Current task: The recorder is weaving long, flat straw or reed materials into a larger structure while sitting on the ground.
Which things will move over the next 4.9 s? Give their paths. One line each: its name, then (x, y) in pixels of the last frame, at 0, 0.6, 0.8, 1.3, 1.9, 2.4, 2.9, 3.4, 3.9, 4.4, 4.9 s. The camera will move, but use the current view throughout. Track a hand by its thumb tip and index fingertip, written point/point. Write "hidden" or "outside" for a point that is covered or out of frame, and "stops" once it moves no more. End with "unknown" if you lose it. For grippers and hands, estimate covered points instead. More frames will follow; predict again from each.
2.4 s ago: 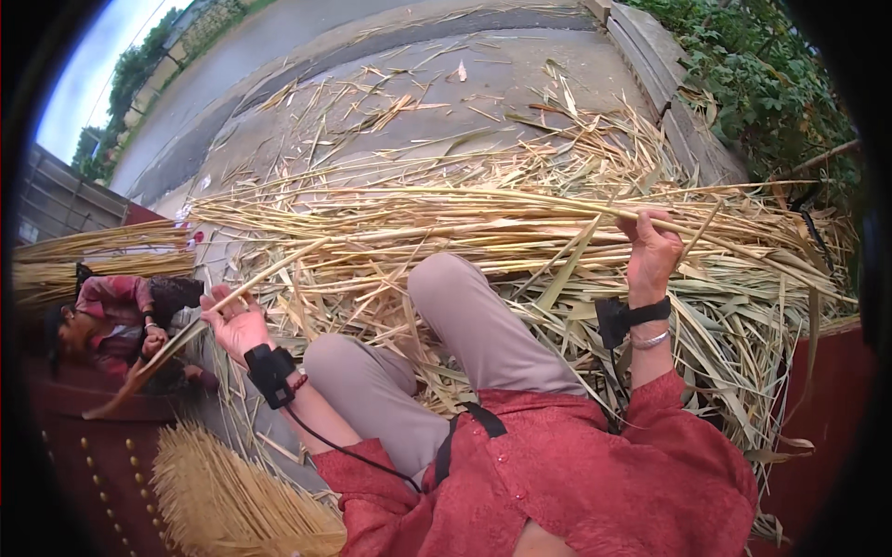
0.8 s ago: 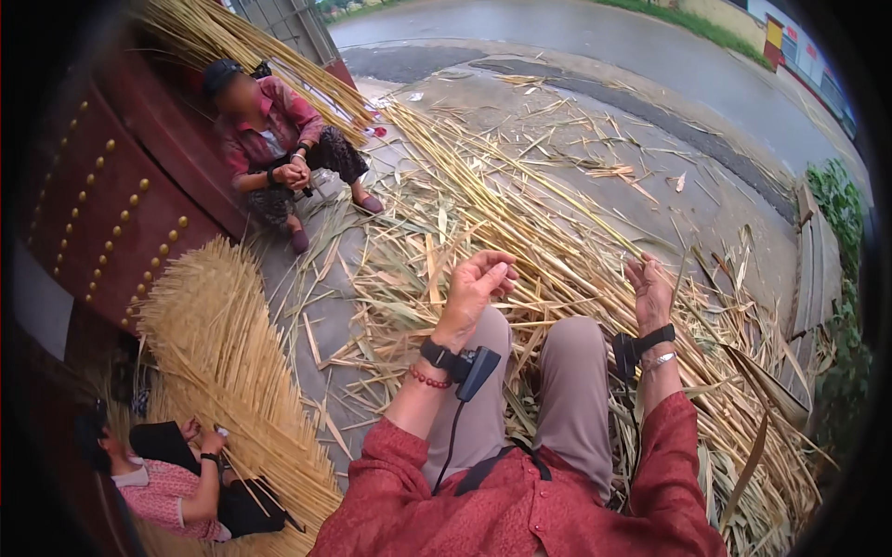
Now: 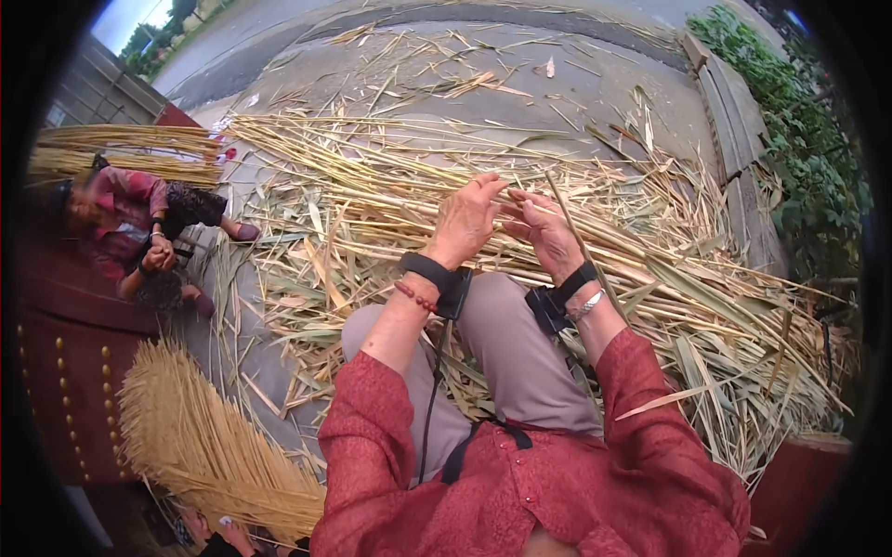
long reed stalk: (513, 199) (561, 203) (565, 203) (547, 202) (513, 215) (510, 204) (551, 225) (552, 206) (498, 184) (487, 197) (462, 231)
broad green reed leaf: hidden (688, 315) (688, 315) (688, 315) (688, 315) (688, 315) (639, 359) (655, 315) (215, 161) (187, 279) hidden
pale rolled reed leaf tip: hidden hidden hidden hidden hidden hidden hidden hidden (724, 235) (788, 261) (714, 408)
left hand: (496, 206)/(500, 186) (474, 171)/(473, 165) (472, 172)/(472, 165) (442, 169)/(442, 162) (418, 175)/(420, 166) (435, 183)/(434, 162) (530, 218)/(535, 208) (491, 193)/(502, 185) (308, 200)/(315, 207) (270, 253)/(285, 253) (411, 225)/(406, 198)
right hand: (530, 201)/(515, 193) (558, 289)/(552, 297) (632, 255)/(624, 246) (567, 286)/(561, 285) (584, 256)/(571, 241) (579, 248)/(583, 236) (567, 229)/(572, 220) (586, 205)/(591, 206) (580, 195)/(583, 195) (561, 217)/(560, 213) (535, 274)/(534, 267)

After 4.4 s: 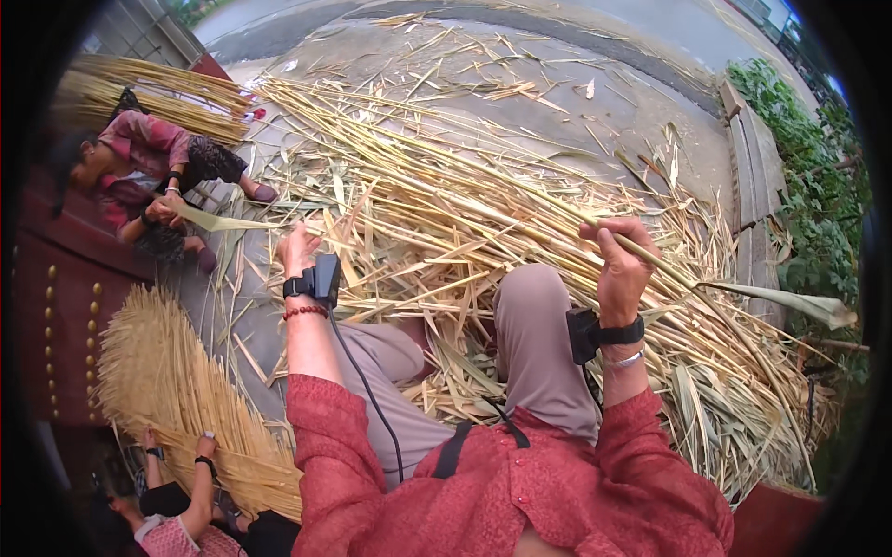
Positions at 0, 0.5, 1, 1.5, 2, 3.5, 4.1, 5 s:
long reed stalk: (537, 196) (511, 223) (525, 234) (525, 234) (519, 232) (588, 257) (572, 251) (551, 251)
pale rolled reed leaf tip: (794, 302) (717, 422) (711, 426) (710, 433) (725, 440) (683, 361) (223, 234) hidden
left hand: (296, 213)/(310, 216) (452, 210)/(454, 183) (488, 219)/(490, 203) (473, 206)/(475, 194) (464, 191)/(462, 183) (609, 276)/(618, 268) (326, 222)/(347, 209) (474, 271)/(479, 270)
right hand: (601, 229)/(602, 225) (572, 277)/(574, 269) (573, 287)/(576, 277) (580, 294)/(584, 284) (576, 285)/(578, 275) (636, 296)/(640, 287) (637, 290)/(634, 287) (637, 291)/(633, 284)

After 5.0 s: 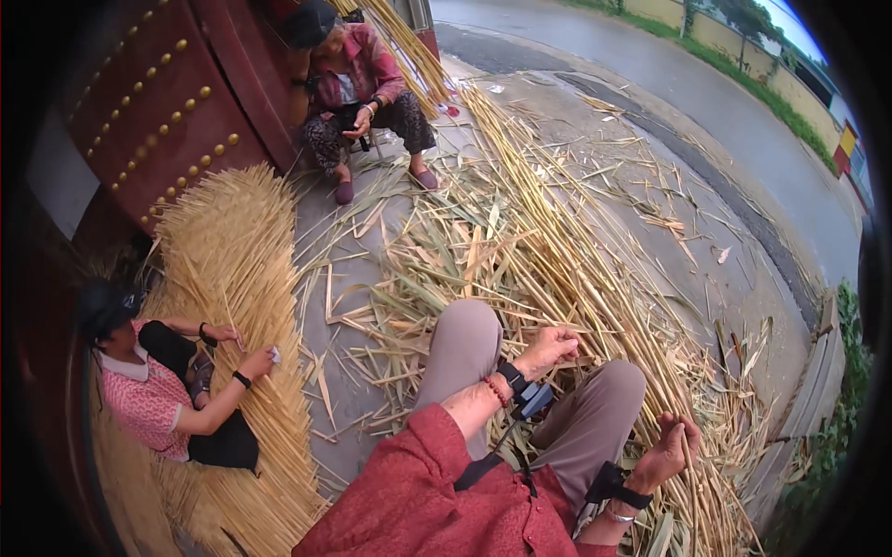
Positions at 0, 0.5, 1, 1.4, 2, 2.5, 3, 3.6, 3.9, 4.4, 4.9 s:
long reed stalk: (644, 355) (642, 352) (649, 372) (648, 360) (647, 367) (646, 354) (652, 355) (650, 358) (650, 355) (652, 349) (665, 351)
left hand: (577, 340)/(579, 342) (593, 346)/(598, 337) (643, 359)/(649, 352) (646, 349)/(651, 343) (652, 347)/(656, 348) (611, 281)/(602, 287) (630, 325)/(636, 315) (626, 333)/(635, 328) (629, 323)/(632, 321) (626, 310)/(631, 302) (646, 312)/(649, 308)
right hand: (686, 420)/(686, 413) (686, 423)/(685, 417) (674, 428)/(675, 424) (682, 416)/(681, 410) (688, 430)/(683, 423) (691, 429)/(686, 424) (686, 420)/(684, 414) (688, 417)/(688, 418) (689, 413)/(686, 414) (680, 396)/(676, 398) (691, 412)/(693, 408)

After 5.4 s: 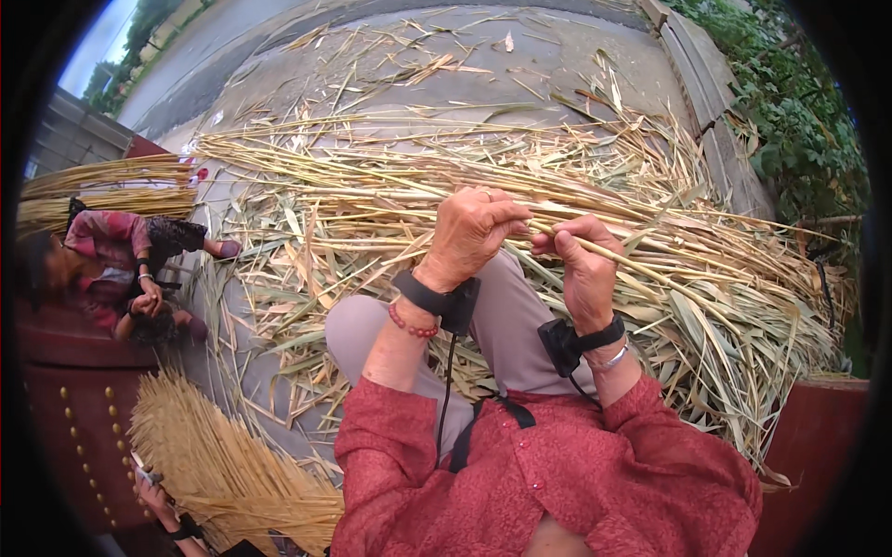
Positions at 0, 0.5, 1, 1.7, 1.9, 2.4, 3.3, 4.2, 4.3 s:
long reed stalk: (530, 221) (493, 207) (502, 220) (490, 223) (484, 222) (485, 222) (453, 188) (436, 177) (436, 178)
left hand: (518, 225)/(524, 213) (395, 197)/(397, 185) (469, 216)/(470, 200) (356, 165)/(363, 165) (405, 205)/(404, 206) (449, 212)/(442, 191) (427, 185)/(424, 189) (402, 183)/(399, 182) (400, 184)/(396, 182)
right hand: (561, 228)/(558, 231) (596, 228)/(594, 231) (585, 244)/(586, 239) (591, 246)/(593, 243) (597, 240)/(598, 236) (593, 254)/(595, 246) (607, 209)/(603, 217) (607, 197)/(612, 190) (606, 196)/(611, 191)

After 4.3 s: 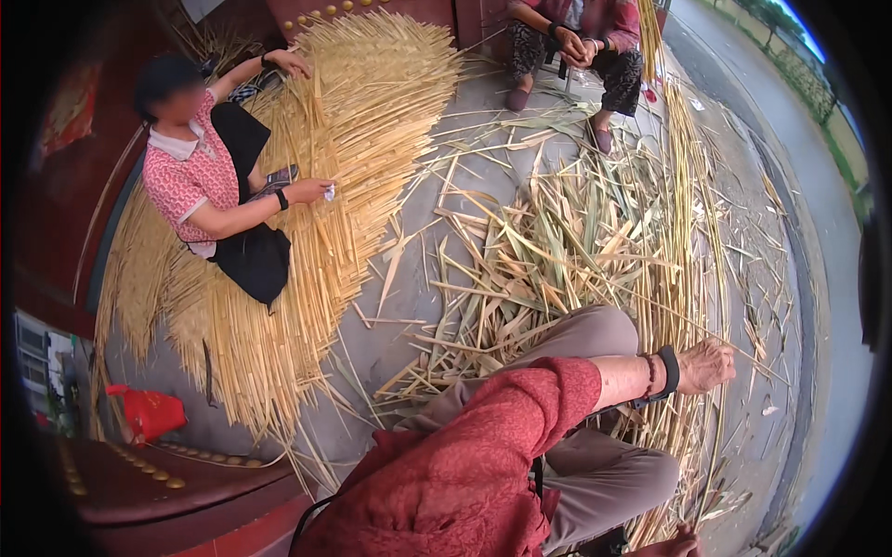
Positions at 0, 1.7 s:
long reed stalk: (721, 418) (678, 498)
left hand: (712, 376)/(715, 374) (698, 434)/(707, 436)
right hand: (695, 543)/(695, 544) outside

